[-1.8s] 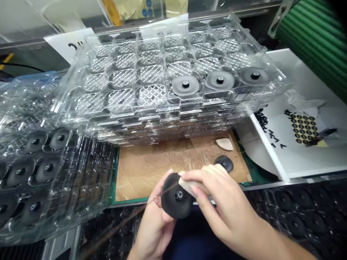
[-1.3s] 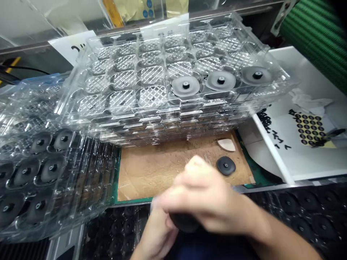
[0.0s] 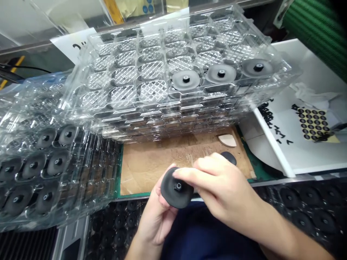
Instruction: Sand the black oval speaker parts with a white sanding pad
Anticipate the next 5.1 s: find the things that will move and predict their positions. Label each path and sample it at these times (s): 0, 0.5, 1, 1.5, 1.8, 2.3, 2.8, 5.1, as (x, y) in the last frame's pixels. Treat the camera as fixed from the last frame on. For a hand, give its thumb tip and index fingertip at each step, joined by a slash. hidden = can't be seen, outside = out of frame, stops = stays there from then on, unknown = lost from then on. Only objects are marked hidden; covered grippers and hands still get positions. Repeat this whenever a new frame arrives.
black oval speaker part: (177, 188) (171, 190) (176, 194) (181, 197) (172, 186) (169, 182) (163, 180) (178, 202)
white sanding pad: hidden (195, 188) (191, 187) (184, 183) (176, 172) (157, 165) (188, 172) hidden
left hand: (166, 192)/(171, 168) (155, 196)/(168, 171) unknown
right hand: (193, 179)/(176, 182) (195, 180)/(189, 176) (189, 188)/(171, 195) (188, 184)/(170, 190) (179, 175)/(163, 175) (173, 167)/(161, 163) (188, 169)/(182, 166) (180, 191)/(160, 202)

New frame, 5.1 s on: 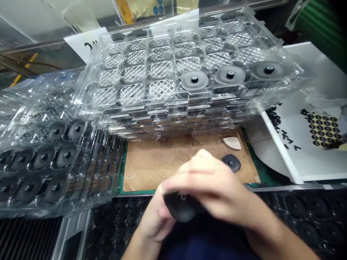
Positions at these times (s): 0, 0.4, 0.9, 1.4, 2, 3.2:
black oval speaker part: (182, 200) (169, 186) (172, 183) (178, 187) (166, 186) (173, 201)
white sanding pad: hidden hidden (171, 188) (187, 174) (180, 167) (181, 166)
left hand: (167, 211)/(185, 173) (153, 196)/(170, 168) (169, 194)/(173, 166) (166, 198)/(177, 167) (148, 189)/(173, 172) (183, 218)/(164, 158)
right hand: (187, 189)/(165, 198) (188, 185)/(185, 187) (170, 185)/(159, 186) (201, 180)/(184, 178) (183, 165)/(176, 163) (180, 210)/(179, 204)

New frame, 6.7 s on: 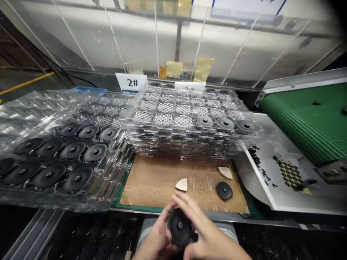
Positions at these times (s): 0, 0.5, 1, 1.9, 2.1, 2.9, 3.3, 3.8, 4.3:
black oval speaker part: (180, 227) (159, 170) (175, 166) (186, 166) (185, 169) (185, 170) (185, 169) (176, 168) (184, 173)
white sanding pad: (182, 185) (182, 184) (188, 166) (196, 179) (194, 187) (192, 188) (193, 178) (200, 192) (190, 182)
left hand: (169, 230)/(177, 202) (149, 170)/(156, 162) (168, 166)/(170, 159) (183, 172)/(178, 159) (187, 175)/(177, 161) (187, 179)/(175, 164) (190, 179)/(175, 164) (173, 168)/(168, 162) (187, 178)/(175, 165)
right hand: (177, 242)/(174, 197) (181, 183)/(179, 181) (186, 165)/(178, 161) (198, 175)/(189, 169) (199, 178)/(190, 170) (197, 183)/(189, 174) (195, 182)/(188, 174) (201, 175)/(193, 182) (197, 172)/(190, 171)

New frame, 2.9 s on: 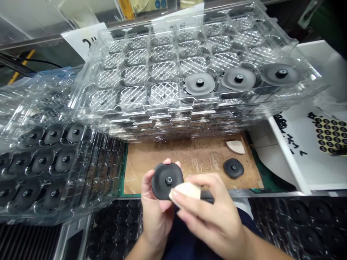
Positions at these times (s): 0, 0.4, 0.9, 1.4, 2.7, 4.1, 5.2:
black oval speaker part: (168, 181) (168, 179) (162, 170) (170, 180) (162, 174) (183, 198) (175, 184)
white sanding pad: (186, 192) (187, 176) (201, 181) (184, 183) (190, 179) hidden (172, 178)
left hand: (169, 200)/(153, 173) (174, 198)/(154, 172) (154, 176)/(153, 160) (173, 190)/(158, 167) (162, 187)/(152, 165) (177, 198)/(191, 175) (176, 182)/(175, 166)
right hand: (188, 195)/(175, 185) (186, 193)/(174, 184) (200, 168)/(191, 174) (188, 178)/(179, 175) (191, 174)/(187, 175) (187, 183)/(170, 190) (173, 183)/(162, 181)

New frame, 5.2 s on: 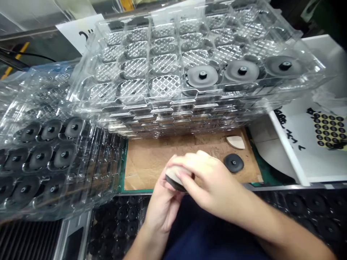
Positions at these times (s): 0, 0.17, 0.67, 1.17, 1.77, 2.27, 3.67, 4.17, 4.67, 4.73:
black oval speaker part: (177, 180) (176, 178) (193, 186) (191, 214) (181, 174) (178, 183) hidden (191, 203) (186, 200) (182, 187)
white sanding pad: (175, 174) (178, 194) (213, 183) (209, 170) (205, 159) (182, 200) (181, 188) (195, 184) (187, 168) (187, 166)
left hand: (178, 178)/(176, 162) (180, 181)/(175, 162) (192, 199)/(191, 165) (198, 195)/(197, 178) (175, 176)/(178, 159) (184, 186)/(180, 163) unknown
right hand: (176, 178)/(165, 176) (181, 185)/(168, 180) (215, 185)/(199, 180) (191, 183)/(172, 184) (199, 165)/(192, 156) (189, 193)/(174, 190) (210, 188)/(190, 182) (197, 184)/(180, 194) (188, 184)/(171, 192) (193, 169)/(179, 172)

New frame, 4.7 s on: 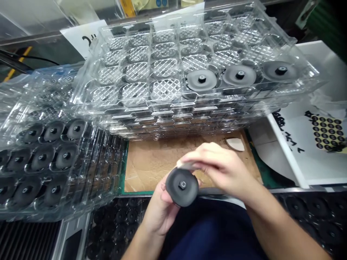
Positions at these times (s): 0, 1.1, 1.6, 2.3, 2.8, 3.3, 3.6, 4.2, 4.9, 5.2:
black oval speaker part: (182, 186) (180, 190) (182, 184) (189, 193) (186, 182) (188, 197) (175, 167) (176, 177) (193, 196) (191, 200)
white sanding pad: (187, 165) (173, 176) (182, 162) (189, 166) (194, 168) (167, 181) (173, 186) (182, 194) hidden hidden
left hand: (169, 190)/(183, 168) (180, 190)/(181, 166) (172, 188)/(180, 162) (177, 191)/(199, 173) (178, 189)/(186, 164) (178, 180)/(189, 170) (164, 172)/(173, 155) (178, 176)/(178, 159) (204, 198)/(205, 187) (199, 198)/(202, 188)
right hand: (193, 168)/(179, 172) (183, 185)/(168, 178) (200, 173)/(183, 172) (201, 174)/(193, 173) (200, 172)/(183, 171) (191, 174)/(174, 177) (194, 174)/(188, 175) (174, 186)/(162, 189) (189, 188)/(174, 201) (185, 184)/(171, 191)

